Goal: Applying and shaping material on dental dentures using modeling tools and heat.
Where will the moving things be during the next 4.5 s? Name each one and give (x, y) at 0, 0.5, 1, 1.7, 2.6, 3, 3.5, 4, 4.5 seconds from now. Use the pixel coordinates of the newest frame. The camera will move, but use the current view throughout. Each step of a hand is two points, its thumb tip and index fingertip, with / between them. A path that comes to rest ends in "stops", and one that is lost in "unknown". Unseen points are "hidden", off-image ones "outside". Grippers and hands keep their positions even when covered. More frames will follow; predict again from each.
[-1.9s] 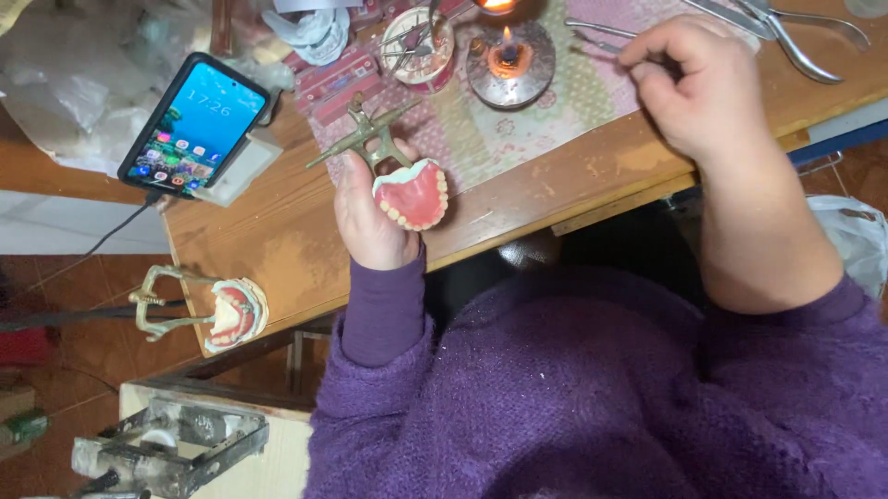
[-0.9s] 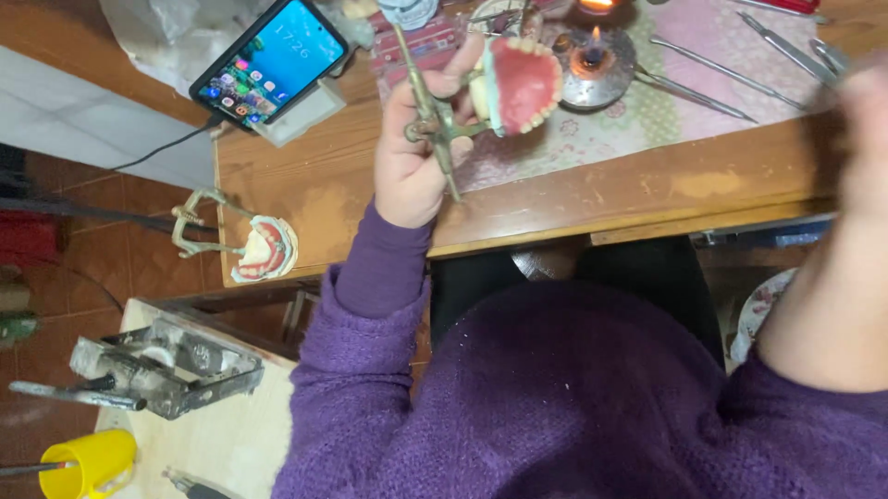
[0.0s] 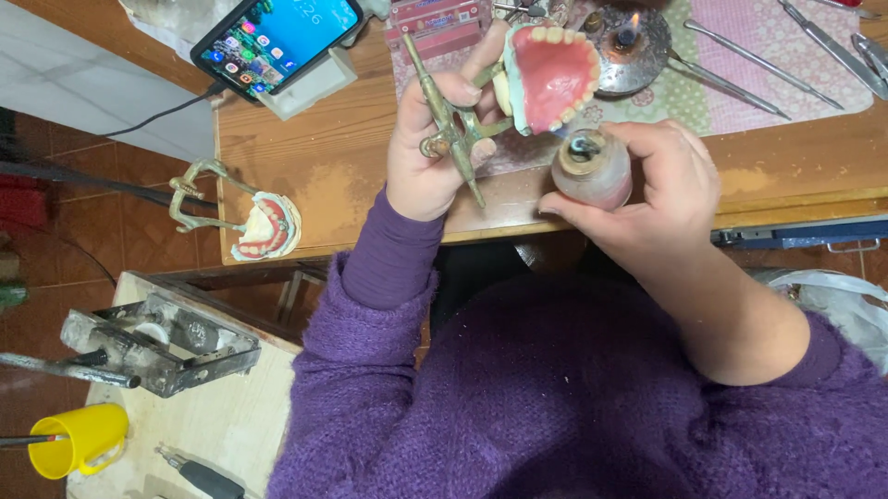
upper wax denture on brass articulator: (513, 90) (521, 95) (513, 97) (503, 100) (495, 103) (496, 106) (499, 120) (498, 127) (500, 130)
plastic alcohol torch bottle: (594, 169) (605, 160) (605, 168) (628, 155) (615, 167) (611, 173) (591, 175) (590, 161) (584, 159)
left hand: (502, 152)/(472, 104) (504, 153)/(477, 104) (495, 150)/(472, 90) (473, 133)/(459, 49) (455, 117)/(459, 40) (452, 108)/(470, 46) (455, 92)/(486, 58) (455, 94)/(490, 66) (461, 93)/(499, 70)
right hand: (536, 196)/(603, 135) (550, 195)/(619, 136) (556, 200)/(615, 145) (571, 189)/(636, 132) (565, 197)/(621, 143) (562, 206)/(616, 149) (549, 216)/(592, 150) (541, 200)/(595, 134) (539, 201)/(594, 133)

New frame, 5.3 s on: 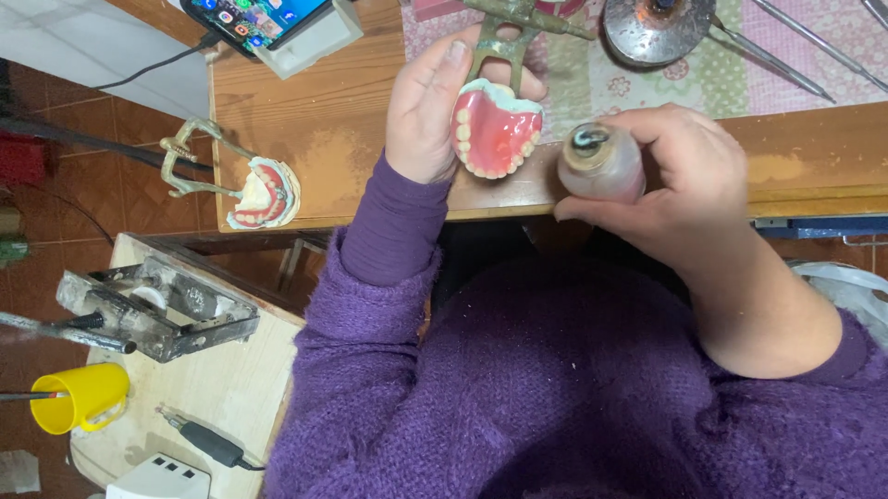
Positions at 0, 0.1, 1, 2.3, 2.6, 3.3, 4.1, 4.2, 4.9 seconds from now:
upper wax denture on brass articulator: (501, 101) (502, 100) (497, 95) (528, 76) (530, 68) (523, 66) stops
plastic alcohol torch bottle: (601, 165) (596, 164) (605, 156) (698, 122) (734, 109) hidden hidden hidden hidden
metal wax spatula: (771, 62) (771, 62) (771, 62) (771, 62) (771, 62) (771, 62) outside (808, 2) (821, 30)
left hand: (459, 52)/(505, 28) (461, 50)/(504, 28) (457, 49)/(501, 30) (541, 144)/(501, 130) (538, 143)/(499, 127) (532, 136)/(497, 114) (529, 140)/(487, 122) stops
right hand: (554, 209)/(604, 134) (549, 206)/(601, 135) (554, 197)/(612, 127) (620, 166)/(714, 93) (658, 145)/(771, 66) outside (757, 58)/outside (743, 24)/outside (790, 28)/outside

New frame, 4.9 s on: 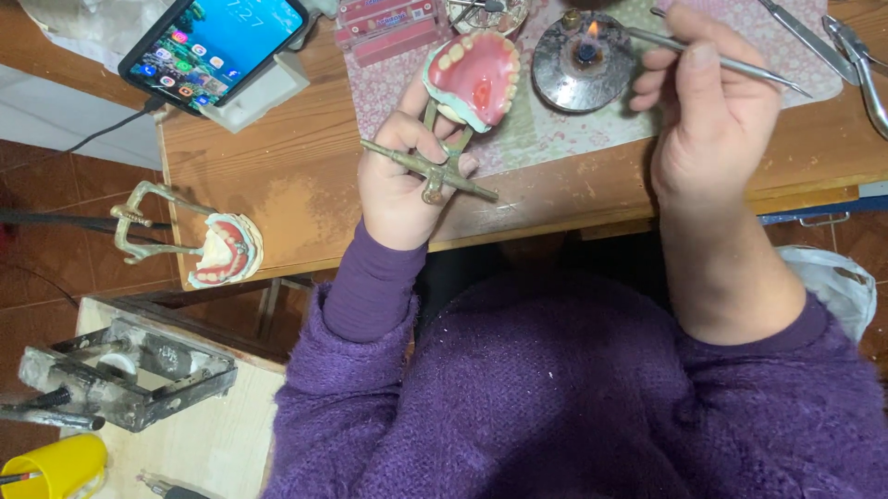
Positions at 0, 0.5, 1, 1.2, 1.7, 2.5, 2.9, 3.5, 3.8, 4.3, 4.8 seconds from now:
upper wax denture on brass articulator: (458, 107) (463, 108) (469, 111) stops
metal wax spatula: (715, 58) (711, 66) (711, 65) (709, 66) (704, 67) (699, 70) (642, 130) (569, 146) (567, 155) (570, 155) (582, 154)
left hand: (479, 169)/(437, 161) (479, 171)/(440, 166) (490, 178)/(450, 171) (487, 176)/(446, 175) (490, 178)/(451, 173) (492, 179)/(455, 177) stops
right hand: (698, 50)/(684, 18) (712, 48)/(675, 35) (725, 48)/(690, 36) (724, 49)/(687, 38) (727, 48)/(690, 41) (724, 50)/(687, 44) (656, 149)/(629, 115) (589, 163)/(571, 137) (583, 167)/(565, 149) (589, 169)/(570, 149) (604, 169)/(589, 149)

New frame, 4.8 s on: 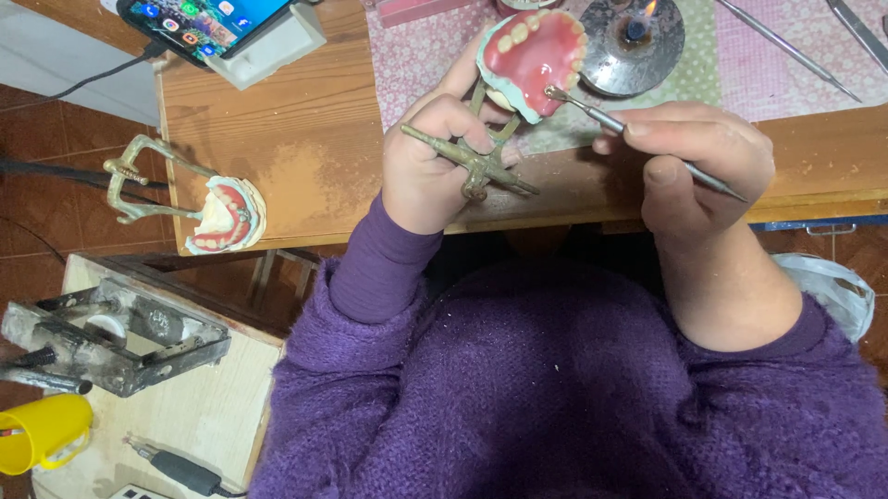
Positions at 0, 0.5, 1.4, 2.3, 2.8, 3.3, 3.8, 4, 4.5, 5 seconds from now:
metal wax spatula: (647, 144) (659, 140) (633, 135) (601, 145) (596, 149) (611, 160) (601, 159) (593, 152) (600, 145) (599, 157)
right hand: (650, 162)/(633, 138) (663, 154)/(644, 135) (628, 146)/(617, 125) (589, 162)/(586, 132) (579, 164)/(577, 139) (594, 167)/(584, 152) (584, 163)/(575, 151) (577, 162)/(570, 142) (587, 158)/(579, 136) (584, 167)/(577, 151)

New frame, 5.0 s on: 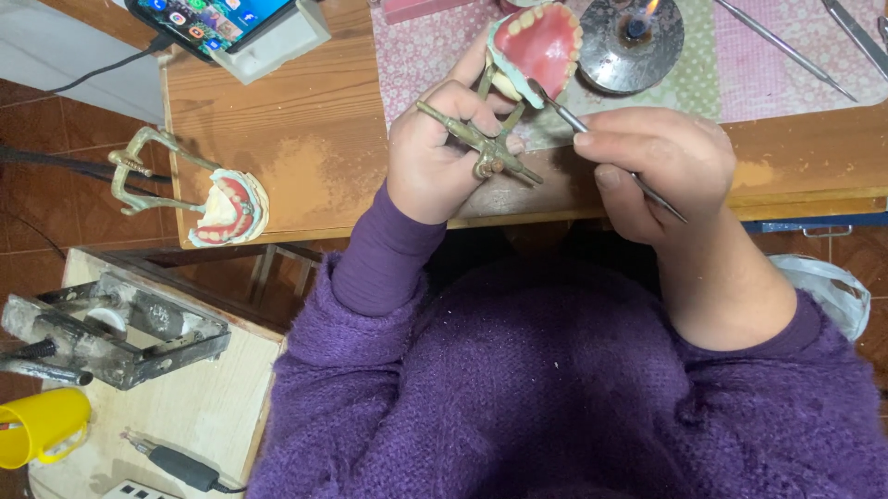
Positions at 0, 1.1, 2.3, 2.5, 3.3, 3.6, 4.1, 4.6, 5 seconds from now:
upper wax denture on brass articulator: (513, 78) (504, 84) (498, 89) (499, 89) (515, 85) (521, 78) stops
metal wax spatula: (608, 150) (654, 168) (788, 55) (749, 73) stops
left hand: (523, 149)/(492, 141) (512, 158)/(475, 144) (506, 147)/(470, 138) (505, 147)/(473, 135) (515, 138)/(488, 127) (518, 133)/(490, 123) (518, 134)/(490, 123) (518, 136)/(489, 119) (514, 136)/(482, 119)
right hand: (590, 163)/(583, 147) (648, 166)/(628, 168) (755, 97)/(768, 48) (752, 89)/(747, 70) unknown

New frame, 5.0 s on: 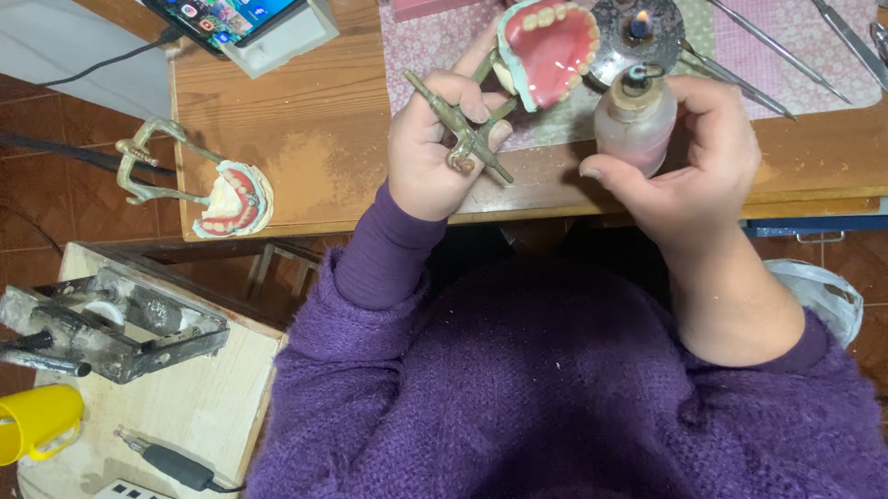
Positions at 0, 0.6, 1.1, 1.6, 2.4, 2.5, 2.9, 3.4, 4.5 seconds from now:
upper wax denture on brass articulator: (518, 75) (514, 76) (517, 84) (520, 84) (513, 78) (510, 74) (503, 69) (486, 63) (482, 85)
plastic alcohol torch bottle: (635, 122) (620, 140) (648, 119) (619, 134) (642, 131) (639, 137) (618, 146) (576, 146) (609, 123)
left hand: (510, 136)/(478, 117) (505, 140)/(475, 122) (511, 142)/(479, 133) (514, 139)/(483, 133) (508, 139)/(476, 123) (507, 141)/(475, 121) (502, 138)/(469, 108) (487, 135)/(452, 85) (463, 135)/(461, 68)
right hand: (576, 157)/(657, 91) (566, 178)/(643, 106) (586, 152)/(671, 90) (558, 169)/(647, 96) (580, 161)/(667, 100) (576, 169)/(664, 100) (562, 173)/(638, 109) (522, 171)/(603, 108) (551, 149)/(642, 90)

